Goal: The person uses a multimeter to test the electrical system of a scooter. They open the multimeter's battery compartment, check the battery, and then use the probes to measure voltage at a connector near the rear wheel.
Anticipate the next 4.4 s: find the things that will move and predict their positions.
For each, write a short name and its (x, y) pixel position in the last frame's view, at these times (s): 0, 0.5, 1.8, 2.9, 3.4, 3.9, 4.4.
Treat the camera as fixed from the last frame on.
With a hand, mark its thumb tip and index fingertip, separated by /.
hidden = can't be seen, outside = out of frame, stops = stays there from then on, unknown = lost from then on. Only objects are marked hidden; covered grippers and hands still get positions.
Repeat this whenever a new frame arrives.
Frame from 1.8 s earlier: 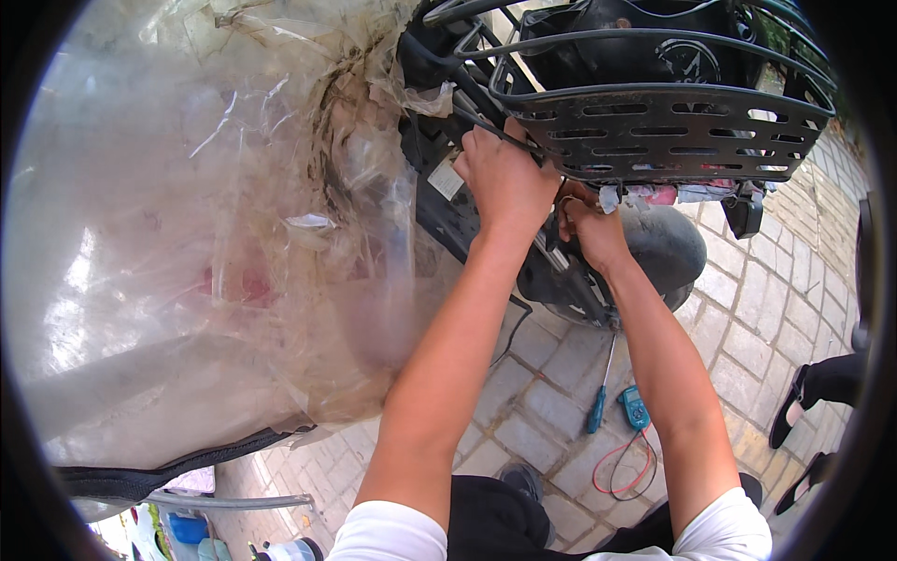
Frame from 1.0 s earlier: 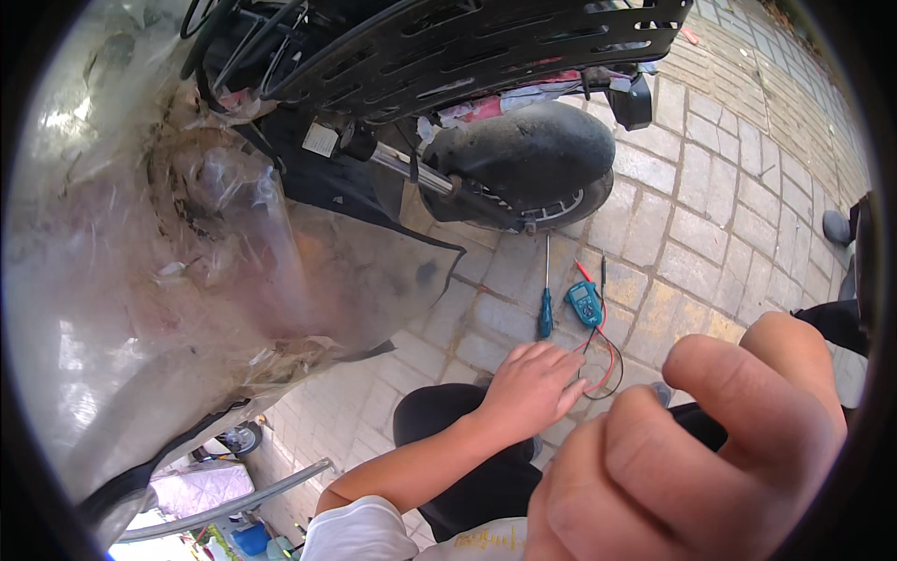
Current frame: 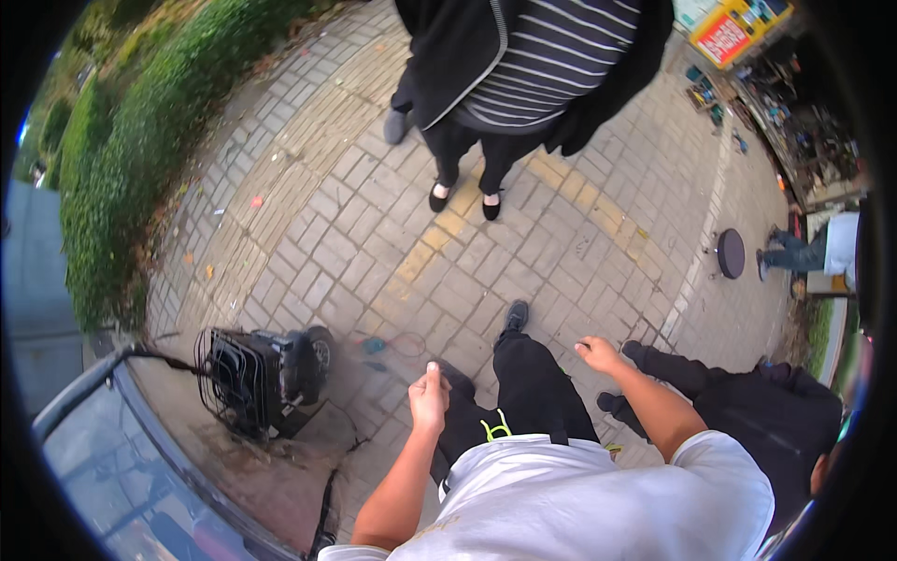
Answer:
small metal part: (582, 344) (650, 339) (803, 209) (818, 118) hidden hidden hidden
left hand: (433, 364)/(445, 385) (471, 277)/(465, 285) (714, 142)/(707, 141) (774, 111)/(772, 110) (791, 67)/(786, 63) (787, 68)/(783, 65) (784, 62)/(782, 63)
right hand: (572, 348)/(574, 345) (647, 333)/(642, 336) (803, 209)/(801, 209) (819, 123)/(818, 122) (814, 169)/(813, 169) (815, 79)/(814, 78) unknown

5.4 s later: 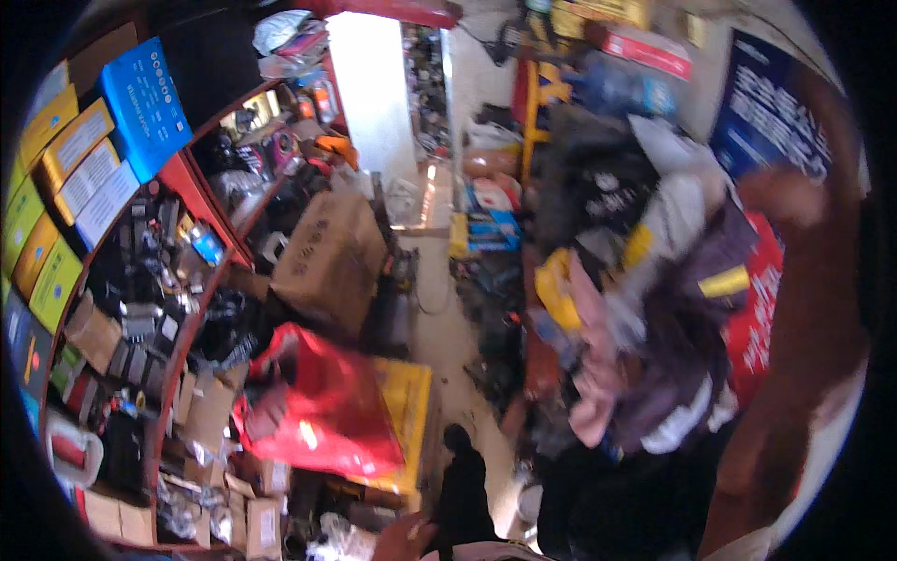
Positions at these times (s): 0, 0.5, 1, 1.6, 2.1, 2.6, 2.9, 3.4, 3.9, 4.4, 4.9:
left hand: (440, 525)/(435, 514) (371, 254)/(352, 253) (357, 235)/(330, 229) (396, 128)/(388, 123) (363, 108)/(365, 116) (372, 123)/(373, 131) (410, 110)/(411, 115) (426, 92)/(427, 98) (442, 88)/(443, 92) (431, 80)/(431, 83) (435, 82)/(434, 85)
right hand: (742, 398)/(793, 189) (478, 252)/(487, 239) (454, 87)/(466, 79) (454, 82)/(461, 70) (421, 135)/(430, 138) (441, 131)/(449, 134) (443, 123)/(447, 125) (462, 95)/(467, 96) (509, 72)/(514, 72) (518, 84)/(522, 84) (508, 79)/(510, 80)

